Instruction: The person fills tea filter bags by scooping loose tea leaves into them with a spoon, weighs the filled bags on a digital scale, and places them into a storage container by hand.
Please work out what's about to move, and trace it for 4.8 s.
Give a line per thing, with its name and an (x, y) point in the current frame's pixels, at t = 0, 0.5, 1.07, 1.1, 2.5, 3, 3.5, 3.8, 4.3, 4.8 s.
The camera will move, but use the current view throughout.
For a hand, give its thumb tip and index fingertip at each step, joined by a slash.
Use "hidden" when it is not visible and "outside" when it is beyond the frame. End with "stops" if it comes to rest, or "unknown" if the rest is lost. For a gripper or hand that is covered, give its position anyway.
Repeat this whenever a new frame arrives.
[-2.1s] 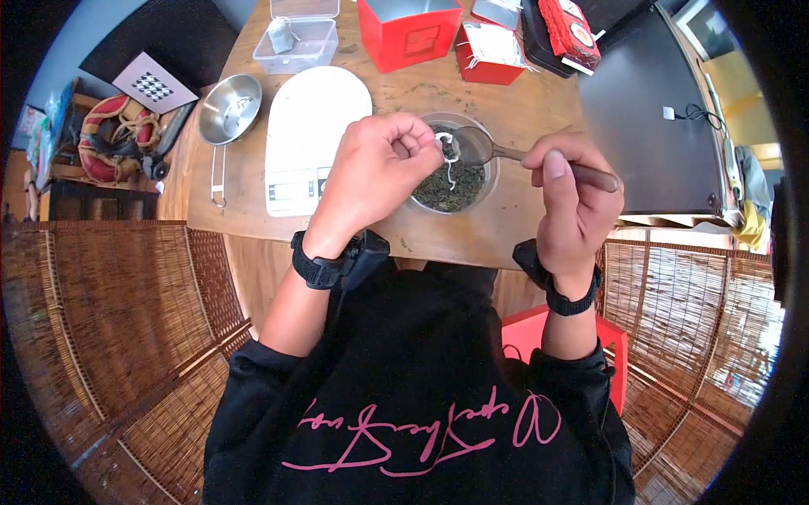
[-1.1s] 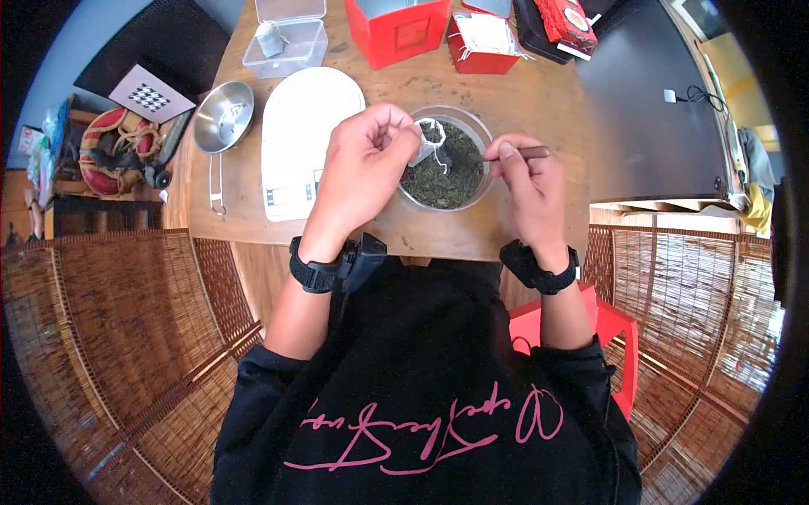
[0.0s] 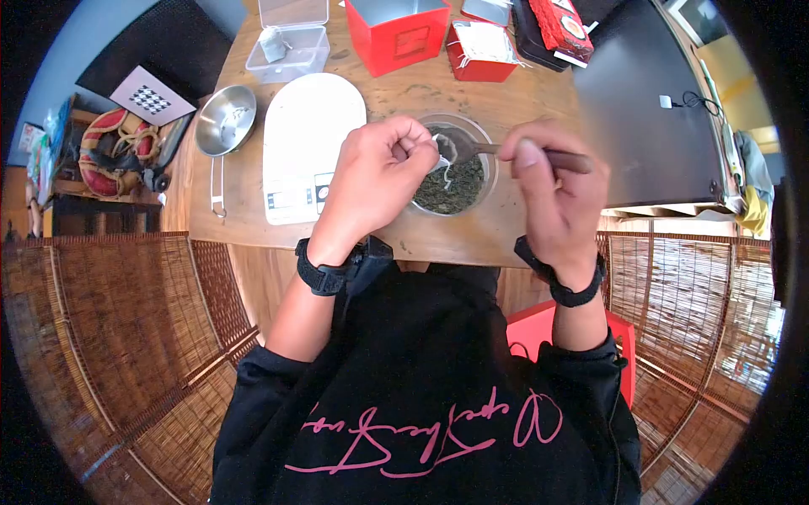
metal spoon: (490, 149) (499, 138) (491, 154) (491, 154) (491, 145) (501, 151) (494, 213) stops
white drawstring tea filter bag: (442, 153) (440, 151) (434, 148) (434, 148) (442, 151) (440, 156) (461, 157) (466, 153) (475, 154) (467, 154)
left hand: (425, 149)/(424, 154) (424, 148)/(422, 153) (418, 143)/(422, 148) (417, 143)/(421, 148) (426, 149)/(422, 152) (424, 145)/(429, 154) (438, 148)/(439, 155) (461, 159)/(450, 153) (453, 136)/(449, 134) (455, 138)/(450, 138)
right hand: (516, 143)/(503, 147) (528, 137)/(512, 139) (508, 139)/(493, 151) (512, 137)/(497, 150) (525, 133)/(511, 141) (533, 146)/(518, 147) (493, 176)/(493, 137) (473, 171)/(472, 128) stops

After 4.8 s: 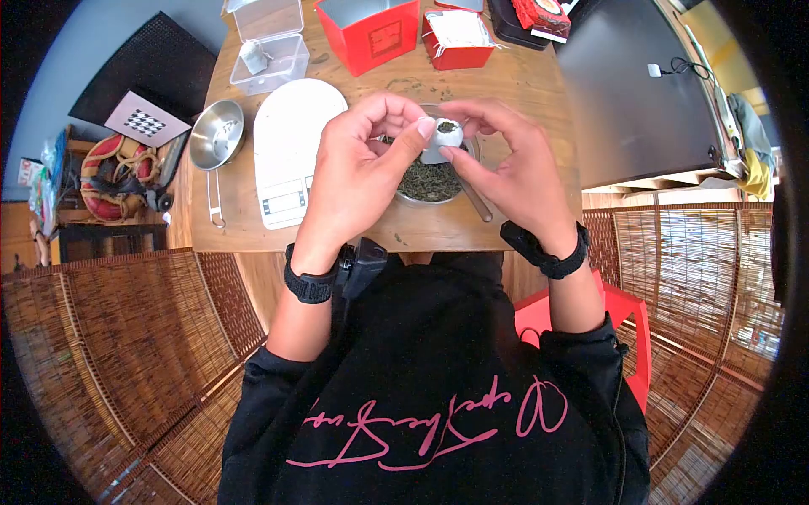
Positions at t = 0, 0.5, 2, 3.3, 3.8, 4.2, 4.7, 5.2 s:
white drawstring tea filter bag: (442, 139) (426, 143) (427, 162) (475, 126) (412, 90) (265, 52) (245, 63) (247, 66)
left hand: (428, 125)/(424, 126) (418, 131)/(416, 134) (424, 128)/(421, 131) (439, 147)/(421, 131) (414, 89)/(406, 65) (260, 35)/(256, 36) (239, 47)/(230, 52) (249, 64)/(227, 43)
right hand: (453, 152)/(447, 111) (442, 156)/(438, 135) (434, 153)/(438, 140) (491, 103)/(495, 105) (524, 90)/(510, 82) (596, 132)/(576, 133) (596, 144)/(579, 148) (583, 151)/(569, 154)

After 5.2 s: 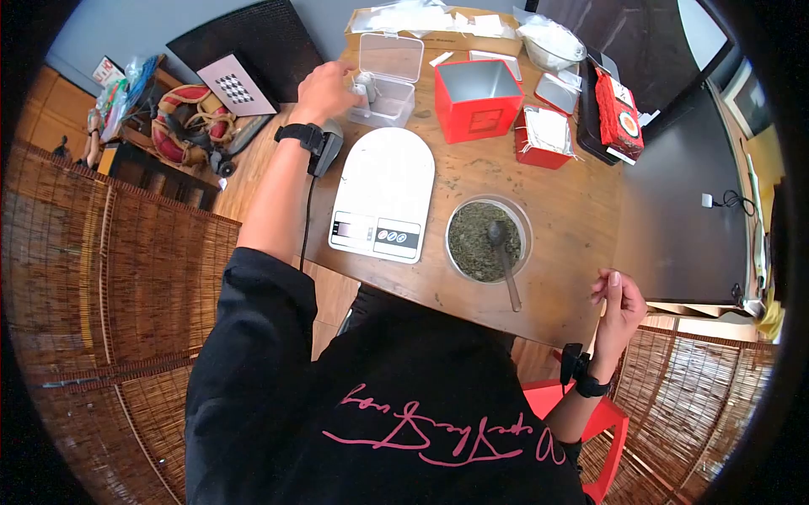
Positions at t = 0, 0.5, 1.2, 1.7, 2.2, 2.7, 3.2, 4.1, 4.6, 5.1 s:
white drawstring tea filter bag: hidden hidden hidden hidden (586, 147) (572, 222) (545, 213) (521, 232) (522, 231) (513, 230)
left hand: (361, 94)/(347, 65) (356, 95)/(353, 73) (539, 121)/(553, 125) (556, 132)/(555, 129) (576, 143)/(571, 136) (569, 215)/(561, 208) (537, 238)/(555, 198) (512, 225)/(530, 204) (506, 232)/(508, 218) (505, 231)/(505, 217)
right hand: (613, 273)/(601, 272) (603, 284)/(592, 281) (605, 302)/(597, 299) (613, 299)/(604, 296) (609, 288)/(603, 286) (577, 229)/(565, 232) (560, 230)/(560, 226) (548, 232)/(547, 233) (535, 229)/(535, 233) (525, 231)/(530, 231)

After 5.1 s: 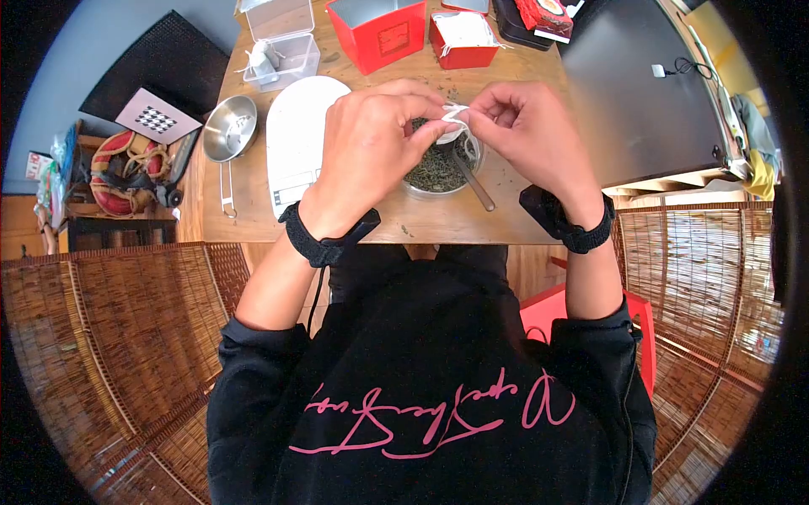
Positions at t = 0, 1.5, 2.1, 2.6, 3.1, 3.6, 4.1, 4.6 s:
metal spoon: (471, 178) (471, 178) (477, 154) (452, 148) (446, 149) (464, 140) (454, 147) (507, 117)
white drawstring tea filter bag: (454, 124) (421, 118) (417, 113) (415, 121) (415, 122) (426, 142) (418, 145) (427, 150)
left hand: (445, 127)/(439, 113) (407, 121)/(397, 123) (411, 109)/(403, 122) (404, 123)/(402, 131) (401, 126)/(400, 133) (421, 125)/(411, 147) (415, 128)/(406, 144) (424, 134)/(412, 144)
right hand: (466, 120)/(474, 121) (490, 177)/(492, 147) (492, 151)/(490, 133) (477, 126)/(477, 122) (465, 127)/(469, 127) (475, 125)/(478, 124) (461, 139)/(452, 134) (564, 95)/(540, 100)

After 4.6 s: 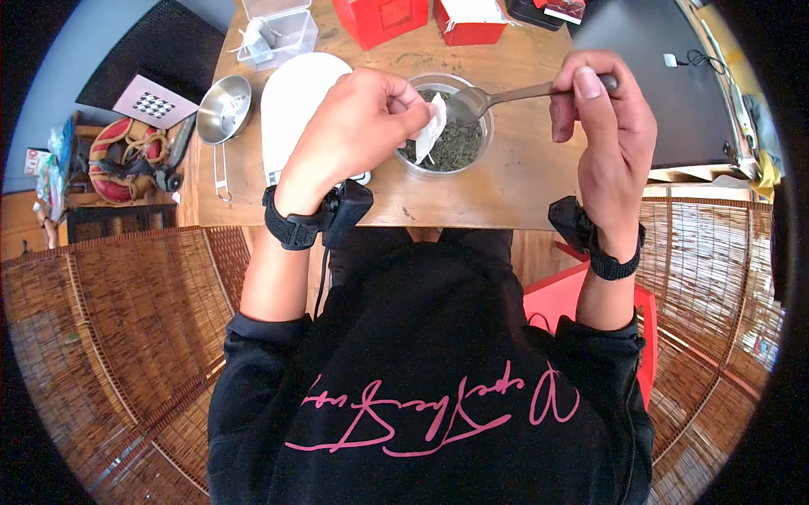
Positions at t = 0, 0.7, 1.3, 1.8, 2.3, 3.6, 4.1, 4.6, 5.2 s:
metal spoon: (518, 93) (479, 90) (468, 92) (489, 117) (488, 123) (491, 92) (499, 92) (485, 102) (487, 111)
white drawstring tea filter bag: (430, 128) (421, 131) (421, 126) (419, 123) (412, 117) (431, 119) (434, 117) (407, 112) (407, 112)
left hand: (426, 111)/(413, 121) (421, 103)/(409, 108) (423, 104)/(417, 104) (413, 103)/(396, 110) (405, 96)/(394, 103) (429, 96)/(419, 99) (427, 97)/(416, 97) (395, 92)/(384, 101) (396, 94)/(387, 102)
right hand: (583, 71)/(557, 76) (505, 76)/(495, 79) (500, 81)/(487, 83) (514, 106)/(506, 112) (524, 113)/(506, 118) (527, 83)/(515, 86) (526, 86)/(515, 88) (511, 91)/(503, 96) (544, 89)/(526, 95)

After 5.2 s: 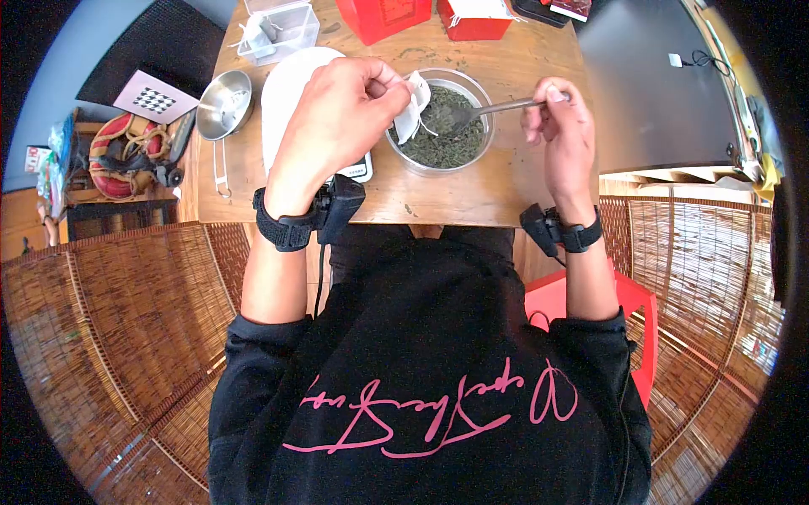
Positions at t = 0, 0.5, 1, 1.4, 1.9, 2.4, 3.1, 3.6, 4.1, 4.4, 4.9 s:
metal spoon: (493, 109) (521, 79) (537, 77) (481, 113) (504, 107) (530, 77) (480, 115) (498, 115) (524, 89) (498, 99) (508, 92)
white drawstring tea filter bag: (411, 109) (428, 121) (429, 105) (417, 105) (416, 100) (431, 114) (420, 105) (415, 105) (427, 120) (436, 113) (420, 108)
left hand: (400, 89)/(391, 98) (424, 92)/(411, 101) (412, 88)/(400, 96) (403, 86)/(395, 96) (403, 89)/(395, 99) (426, 92)/(414, 104) (407, 91)/(398, 98) (400, 91)/(394, 100) (424, 95)/(409, 106) (427, 98)/(417, 106) (407, 91)/(398, 98)
right hand: (551, 88)/(533, 93) (583, 61)/(558, 64) (598, 64)/(575, 64) (501, 100)/(492, 108) (568, 88)/(550, 94) (591, 68)/(569, 69) (505, 99)/(496, 111) (563, 96)/(545, 104) (591, 74)/(568, 76) (547, 84)/(528, 88) (546, 70)/(534, 78)

